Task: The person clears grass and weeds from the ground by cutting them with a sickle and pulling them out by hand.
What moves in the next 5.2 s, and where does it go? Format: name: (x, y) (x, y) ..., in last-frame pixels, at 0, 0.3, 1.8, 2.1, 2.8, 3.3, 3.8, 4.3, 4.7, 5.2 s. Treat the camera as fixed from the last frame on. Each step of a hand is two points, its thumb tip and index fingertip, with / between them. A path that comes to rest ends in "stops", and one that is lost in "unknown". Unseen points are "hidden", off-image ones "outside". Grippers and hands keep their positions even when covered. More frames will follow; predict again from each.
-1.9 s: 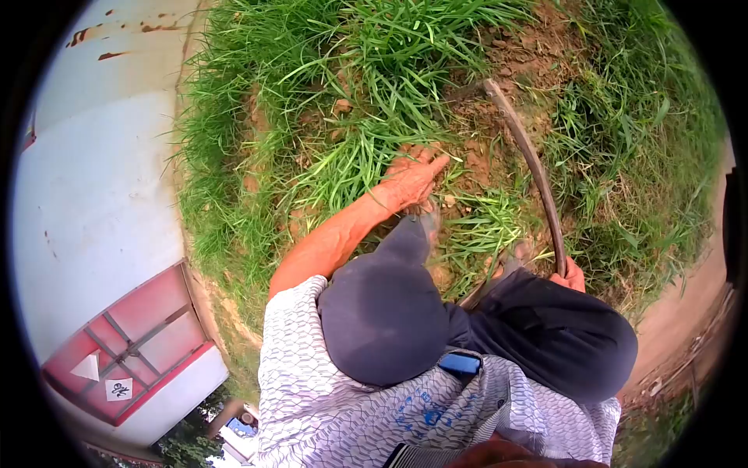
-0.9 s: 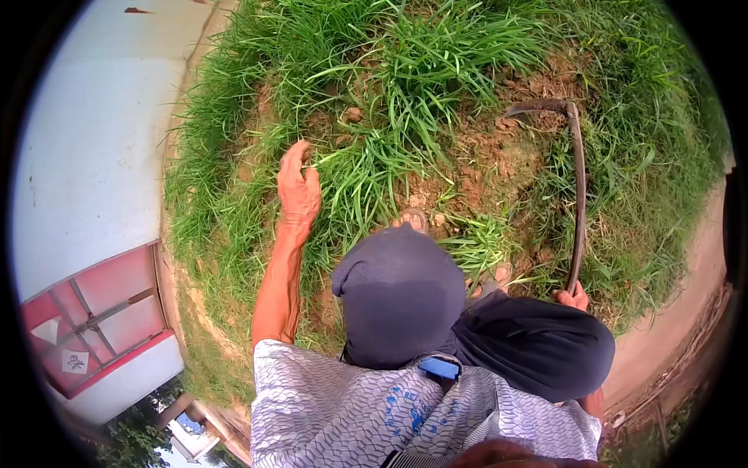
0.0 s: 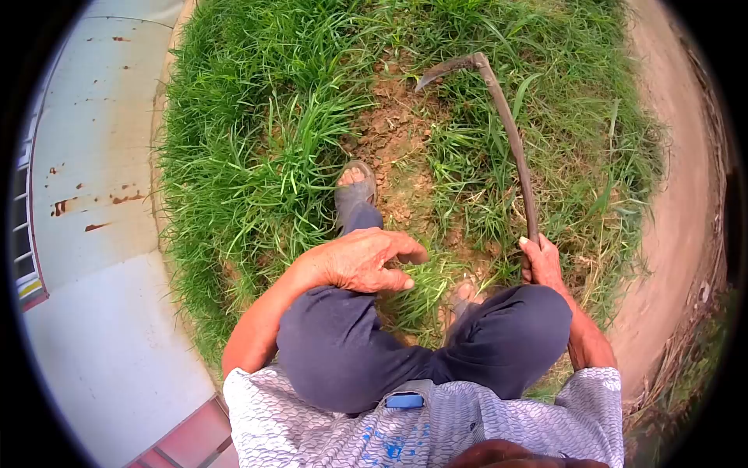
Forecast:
sickle with wooden handle: (514, 138) (541, 116) (479, 88) (483, 97) (482, 90) (477, 106) (484, 47) (460, 80) (469, 98) (469, 67)
left hand: (409, 286)/(418, 254) (398, 243)/(406, 226) (364, 208)/(375, 198) (361, 213)/(373, 204) (357, 216)/(369, 208) (366, 223)/(375, 212) stops
right hand: (524, 238)/(530, 247) (528, 191)/(529, 205) (475, 132)/(476, 147) (481, 149)/(486, 165) (479, 143)/(485, 158) (477, 162)/(485, 178) (474, 78)/(483, 92) (467, 121)/(476, 142) (474, 146)/(484, 163) (469, 118)/(479, 133)

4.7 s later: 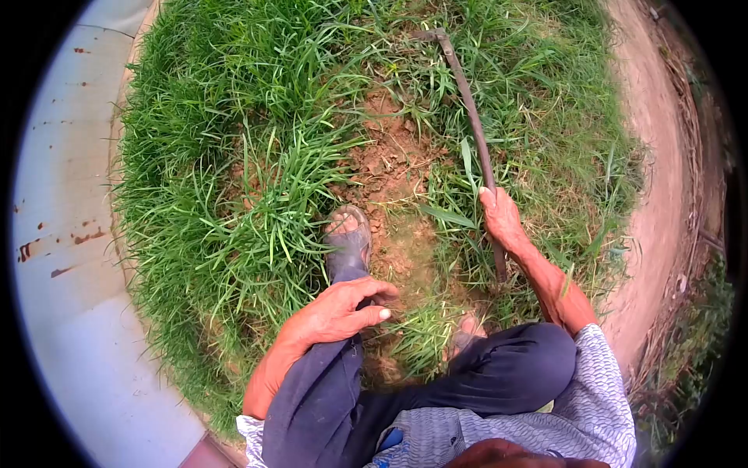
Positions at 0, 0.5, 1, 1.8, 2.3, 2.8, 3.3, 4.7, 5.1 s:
sickle with wooden handle: (479, 138) (485, 105) (466, 141) (451, 116) (490, 114) (482, 157) (539, 238) outside (309, 103)
small bunch of weeds with roots: hidden hidden hidden hidden hidden (347, 97) (360, 107) (306, 7) (285, 80)
right hand: (485, 194)/(491, 208) (485, 166)/(491, 178) (488, 212)/(494, 226) (454, 165)/(463, 184) (494, 178)/(499, 195) (504, 252)/(509, 256) (543, 329)/(546, 335) (427, 82)/(445, 111) (438, 79)/(465, 49)

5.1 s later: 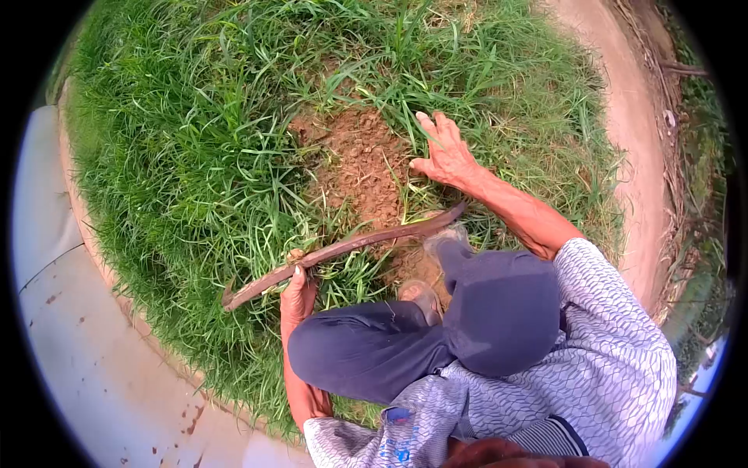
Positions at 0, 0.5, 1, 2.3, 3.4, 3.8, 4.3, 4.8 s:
sickle with wooden handle: (333, 250) (318, 289) (321, 257) (358, 176) (541, 152) (492, 128) (482, 147) (493, 162)
small bunch of weeds with roots: (302, 252) (306, 285) (319, 245) (323, 147) hidden hidden hidden hidden
handful of loose grass: (430, 126) (460, 111) (391, 121) (480, 196) hidden hidden hidden hidden
bunch of long grass with pale stems: hidden hidden hidden hidden (434, 132) (393, 88) (394, 89) (404, 99)
left hand: (298, 268)/(300, 252) (300, 300)/(298, 283) (329, 262)/(319, 240) (324, 155)/(313, 153) (438, 130)/(446, 117) (393, 87)/(394, 75) (401, 87)/(397, 88) (408, 98)/(403, 99)
right hand: (419, 159)/(425, 115) (460, 106)/(459, 109) (412, 130)/(397, 117) (489, 216)/(490, 207) (543, 209)/(536, 222) (501, 171)/(499, 188) (493, 187)/(490, 201) (503, 198)/(502, 209)

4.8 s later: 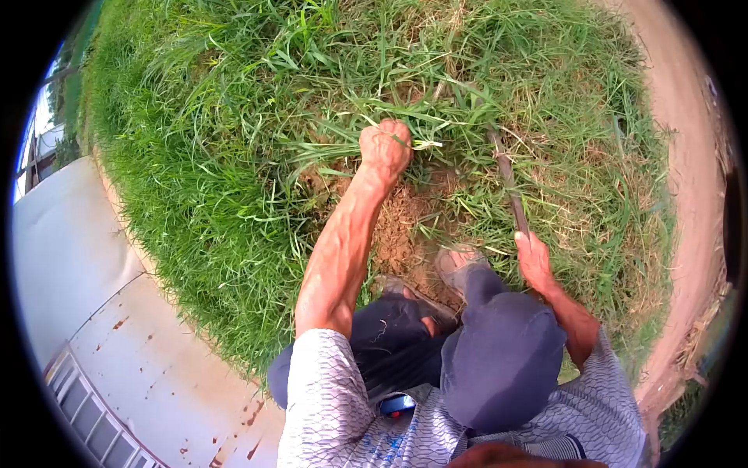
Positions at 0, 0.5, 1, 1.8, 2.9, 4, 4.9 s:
sickle with wooden handle: (511, 187) (534, 215) (528, 135) (494, 133) (452, 95) (413, 119) (382, 59)
bunch of long grass with pale stems: (395, 138) (431, 160) (320, 174) (361, 188) (356, 187) (360, 190) (363, 189)
left hand: (399, 136)/(395, 137) (434, 186)/(430, 182) (319, 176)/(324, 175) (384, 203)/(370, 202) (370, 206)/(366, 204) stops
right hand: (520, 232)/(522, 240) (546, 271)/(547, 276) (539, 218)/(541, 227) (503, 186)/(510, 198) (459, 137)/(465, 153) (417, 147)/(433, 161) (388, 81)/(393, 92)

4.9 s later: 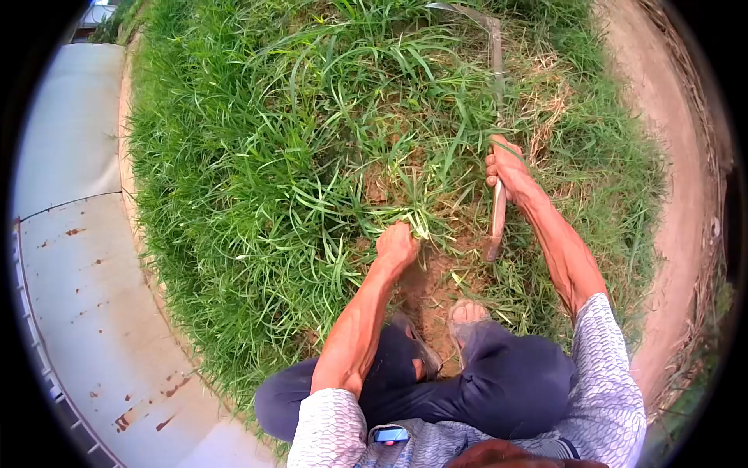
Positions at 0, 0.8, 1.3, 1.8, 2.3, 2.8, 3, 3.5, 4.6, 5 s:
sickle with wooden handle: (499, 117) (493, 137) (468, 134) (500, 166) (517, 211) (518, 212) (528, 178) (538, 195) (546, 221) (595, 307)
bunch of long grass with pale stems: (411, 218) (416, 221) (414, 219) (414, 220) (441, 200) (431, 151) (435, 153) (444, 197) (452, 211) (497, 264)
left hand: (411, 238)/(408, 232) (414, 241)/(410, 240) (411, 237)/(407, 236) (412, 237)/(406, 233) (436, 213)/(442, 198) (427, 152)/(426, 146) (426, 155)/(423, 152) (435, 197)/(437, 193) (431, 214)/(451, 195) (480, 274)/(479, 268)
right hand: (494, 138)/(492, 149) (493, 170)/(495, 187) (472, 166)/(480, 184) (507, 210)/(511, 224) (523, 267)/(525, 273) (517, 262)/(517, 269) (520, 220)/(520, 233) (530, 245)/(527, 259) (534, 278)/(534, 286) (579, 361)/(584, 362)

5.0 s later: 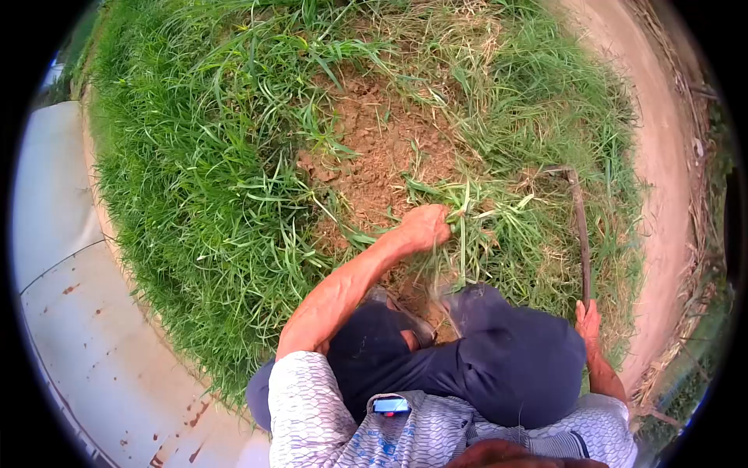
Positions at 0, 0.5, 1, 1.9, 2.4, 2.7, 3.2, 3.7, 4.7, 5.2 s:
sickle with wooden handle: (583, 243) (494, 59) (576, 162) (398, 127) (389, 28) (452, 43) (450, 35) (447, 64) (388, 24) (374, 24)
bunch of long grass with pale stems: (462, 216) (487, 189) (487, 189) hidden hidden hidden hidden hidden hidden hidden
tuft of green weeds: (333, 146) (333, 146) (322, 141) (312, 187) (291, 226) (300, 228) (338, 115) (313, 3) (281, 3) (281, 8)
left hand: (444, 230)/(442, 225) (392, 185)/(396, 148) (319, 154)/(311, 137) (292, 195)/(291, 197) (273, 221)/(279, 228) (278, 224)/(283, 237) (320, 116)/(310, 123) (329, 6)/(328, 5) (292, 7)/(287, 6) (290, 10)/(286, 9)
right hand: (579, 303)/(585, 303) (499, 105)/(511, 110) (582, 237)/(591, 237) (478, 266)/(503, 258) (435, 121)/(457, 116) (519, 105)/(528, 99) (483, 90)/(498, 91) (475, 141)/(474, 152) (400, 71)/(411, 78) (392, 76)/(399, 82)

